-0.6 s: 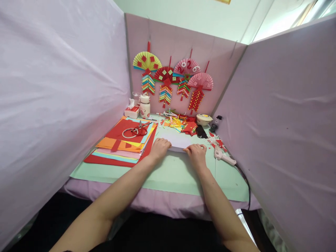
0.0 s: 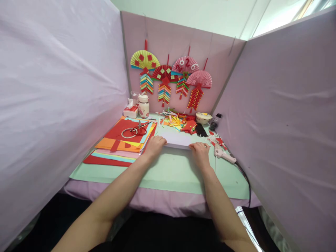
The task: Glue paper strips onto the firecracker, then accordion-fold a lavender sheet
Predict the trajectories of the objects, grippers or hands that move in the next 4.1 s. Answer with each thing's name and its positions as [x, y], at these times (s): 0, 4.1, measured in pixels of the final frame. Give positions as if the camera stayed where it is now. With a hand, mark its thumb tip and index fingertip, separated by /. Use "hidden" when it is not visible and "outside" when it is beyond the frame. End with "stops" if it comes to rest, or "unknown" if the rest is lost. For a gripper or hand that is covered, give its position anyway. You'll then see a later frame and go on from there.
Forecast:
left hand: [165, 143]/[166, 145] [175, 139]/[178, 137]

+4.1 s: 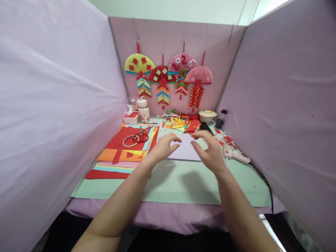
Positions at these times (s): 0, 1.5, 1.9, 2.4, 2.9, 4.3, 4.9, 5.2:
lavender paper sheet: [181, 148] [180, 144] [181, 143] [181, 142] [180, 141] [192, 145] [196, 134] [182, 146]
left hand: [179, 145]/[181, 143] [179, 156]/[179, 157] [178, 154]/[177, 155] [172, 149]/[171, 151] [165, 144]/[163, 147] [181, 154]/[181, 155] [190, 172]/[185, 172] [181, 162]/[182, 161]

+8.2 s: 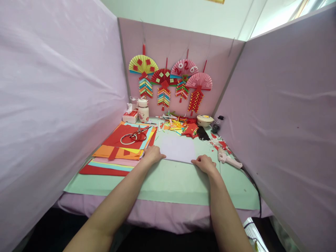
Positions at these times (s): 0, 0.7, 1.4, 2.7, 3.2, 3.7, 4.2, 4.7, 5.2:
left hand: [165, 156]/[158, 156] [165, 155]/[160, 152] [181, 170]/[180, 157] [175, 172]/[170, 156] [175, 171]/[167, 155] [176, 165]/[167, 160] [176, 158]/[176, 159] stops
right hand: [193, 161]/[196, 165] [192, 161]/[198, 164] [193, 158]/[189, 155] [190, 168]/[188, 166] [194, 168]/[192, 166] [186, 160]/[184, 157] [181, 158]/[180, 158] stops

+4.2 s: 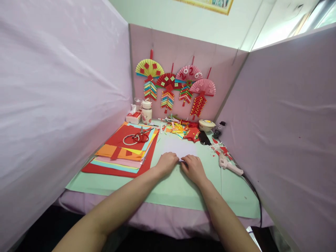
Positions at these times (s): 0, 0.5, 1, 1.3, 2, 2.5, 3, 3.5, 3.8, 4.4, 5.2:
left hand: [177, 162]/[177, 162] [179, 163]/[177, 164] [178, 163]/[177, 163] [178, 161]/[177, 161] [176, 159]/[175, 160] [173, 156]/[172, 158] [169, 153]/[169, 155] [173, 157]/[174, 151] [178, 160]/[177, 161] [175, 159]/[175, 160] [172, 157]/[173, 158]
right hand: [183, 162]/[182, 162] [182, 162]/[181, 164] [183, 161]/[182, 164] [183, 160]/[182, 163] [185, 159]/[183, 162] [185, 159]/[183, 162] [186, 158]/[185, 161] [186, 158]/[186, 161] [183, 160]/[182, 162] [186, 158]/[186, 162] [193, 158]/[189, 160]

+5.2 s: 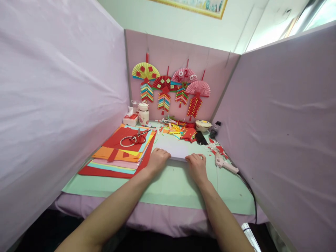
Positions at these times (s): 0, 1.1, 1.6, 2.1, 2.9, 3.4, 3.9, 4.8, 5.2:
left hand: [168, 157]/[170, 158] [169, 157]/[169, 159] [175, 162]/[174, 163] [174, 160]/[173, 162] [169, 156]/[169, 158] [167, 155]/[165, 156] [172, 160]/[173, 151] [168, 156]/[169, 159] [167, 156]/[168, 158]
right hand: [189, 158]/[186, 160] [188, 159]/[184, 156] [179, 160]/[178, 162] [178, 160]/[178, 164] [183, 158]/[182, 161] [186, 158]/[184, 160] [185, 159]/[183, 161] [188, 158]/[189, 162] [190, 159]/[188, 161]

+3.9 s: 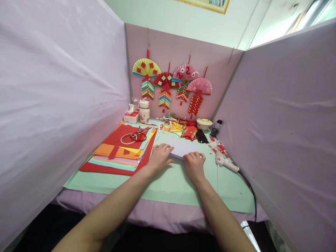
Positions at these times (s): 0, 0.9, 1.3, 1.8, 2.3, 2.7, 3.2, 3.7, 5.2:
lavender paper sheet: [178, 148] [179, 150] [178, 149] [178, 137] [172, 146] [176, 147] [178, 150] stops
left hand: [172, 157]/[173, 149] [169, 154]/[170, 156] [168, 153]/[169, 156] [163, 144]/[163, 145] [173, 156]/[172, 156] [176, 161]/[175, 159] [172, 159]/[172, 161] [172, 161]/[172, 163] [164, 156]/[160, 159]
right hand: [186, 157]/[184, 159] [189, 156]/[189, 160] [191, 157]/[189, 159] [193, 155]/[192, 154] [175, 161]/[174, 158] [185, 157]/[182, 158] [181, 161]/[180, 161] [179, 163]/[179, 164] [191, 162]/[194, 167]

